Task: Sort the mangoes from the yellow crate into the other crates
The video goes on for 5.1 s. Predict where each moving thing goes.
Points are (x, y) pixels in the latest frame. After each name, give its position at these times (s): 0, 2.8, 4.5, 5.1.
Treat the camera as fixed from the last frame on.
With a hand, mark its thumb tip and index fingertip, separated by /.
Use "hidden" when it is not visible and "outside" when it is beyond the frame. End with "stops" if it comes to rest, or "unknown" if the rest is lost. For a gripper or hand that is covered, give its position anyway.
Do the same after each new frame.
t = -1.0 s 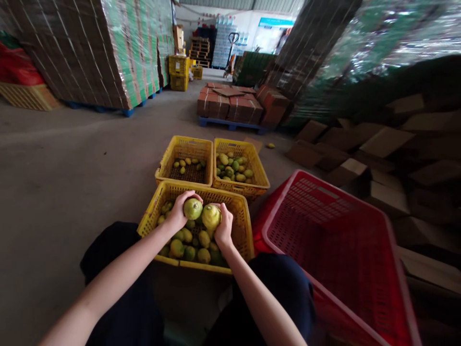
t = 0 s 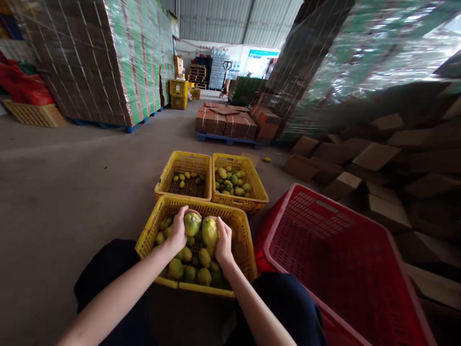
left hand: (187, 206)/(195, 214) (174, 262)/(178, 259) unknown
right hand: (217, 216)/(208, 221) (229, 230)/(226, 227) (224, 232)/(222, 229) (225, 234)/(224, 232)

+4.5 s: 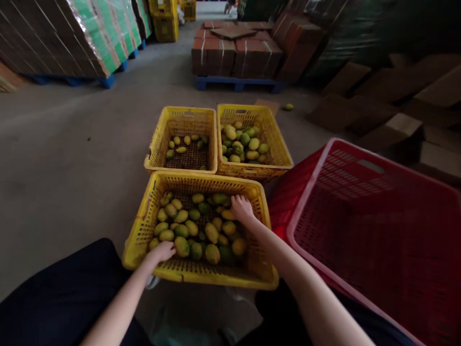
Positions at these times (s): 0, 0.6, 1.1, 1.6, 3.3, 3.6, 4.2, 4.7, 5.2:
large bumpy yellow mango: (229, 214) (229, 217) (237, 233) (287, 246) (272, 256) (250, 255) (234, 271) (237, 240) (248, 241)
small yellow mango: hidden hidden hidden hidden hidden (182, 221) (185, 216) (204, 227) (211, 234)
right hand: (233, 208)/(231, 203) (233, 207)/(232, 204) (230, 229)/(228, 222) (299, 213)/(261, 213) (278, 230)/(266, 230) (259, 226)/(241, 231) (227, 275)/(229, 231) (218, 247)/(239, 214) (225, 243)/(253, 217)

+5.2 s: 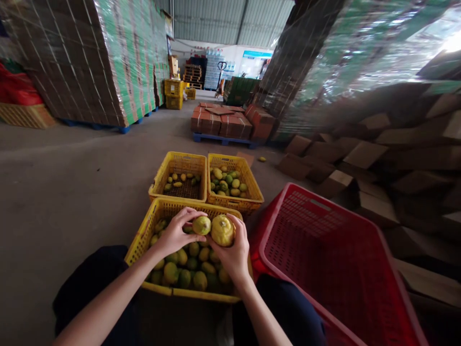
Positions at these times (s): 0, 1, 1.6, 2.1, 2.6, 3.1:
large bumpy yellow mango: (223, 230) (204, 232) (213, 229) (209, 224) (213, 225) (209, 226)
small yellow mango: (202, 225) (183, 219) (186, 224) (188, 212) (190, 219) (189, 220)
left hand: (207, 238)/(207, 216) (184, 207)/(187, 212) (182, 210)/(194, 219) (197, 216)/(194, 200) (196, 229)/(193, 212) (187, 224)/(186, 210)
right hand: (210, 234)/(225, 216) (207, 228)/(203, 224) (218, 220)/(209, 222) (203, 235)/(217, 216) (204, 238)/(222, 218) (210, 236)/(216, 219)

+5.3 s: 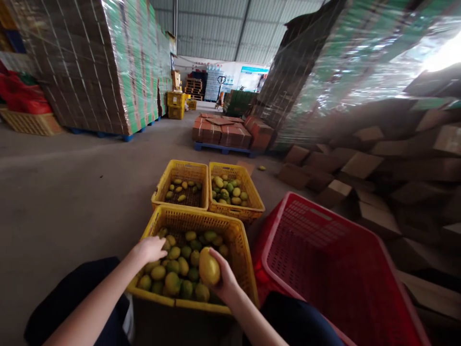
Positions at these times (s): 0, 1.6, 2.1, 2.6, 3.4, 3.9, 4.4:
smooth yellow mango: hidden hidden (200, 236) (201, 239) (244, 233) (244, 222) (247, 231)
left hand: (165, 248)/(165, 239) (157, 268)/(165, 266) unknown
right hand: (209, 249)/(204, 257) (231, 234)/(226, 229) (240, 228)/(237, 222) (237, 227)/(234, 224) (244, 231)/(239, 232) (251, 235)/(245, 234) (241, 232)/(235, 232)

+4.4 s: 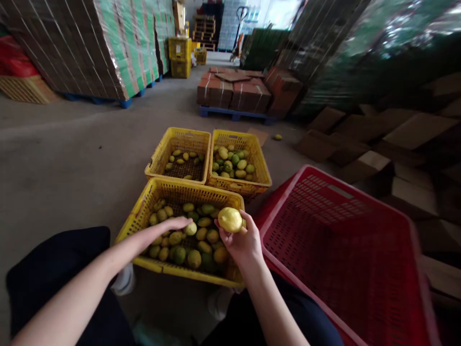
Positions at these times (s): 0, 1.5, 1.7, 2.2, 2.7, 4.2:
smooth yellow mango: (230, 220) (153, 228) (156, 227) (171, 219) (158, 247) (184, 222)
small green mango: (190, 228) (177, 210) (178, 210) (181, 201) (170, 213) (178, 200)
left hand: (193, 208)/(195, 212) (188, 221)/(187, 197) (184, 220)/(187, 199) (174, 205)/(181, 188) (171, 192)/(178, 205) (173, 191)/(183, 194)
right hand: (236, 211)/(228, 210) (184, 223)/(199, 201) (183, 225)/(203, 200) (205, 210)/(206, 196) (199, 204)/(191, 215) (209, 200)/(199, 206)

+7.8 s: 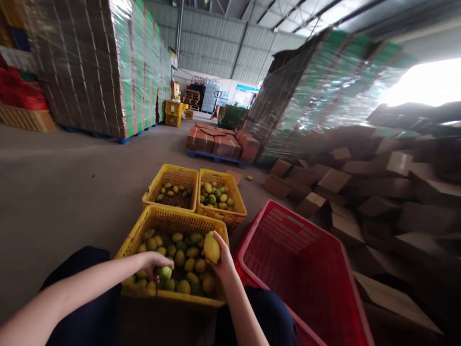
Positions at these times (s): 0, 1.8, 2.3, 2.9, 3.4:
large pale green mango: hidden hidden hidden (181, 231) (217, 236)
left hand: (182, 252)/(180, 248) (160, 265)/(157, 265) (166, 245)/(163, 245) (183, 229)/(183, 227) (175, 245)/(175, 245)
right hand: (213, 229)/(207, 234) (204, 243)/(202, 241) (203, 237)/(201, 239) (212, 227)/(209, 227) (219, 224)/(213, 226)

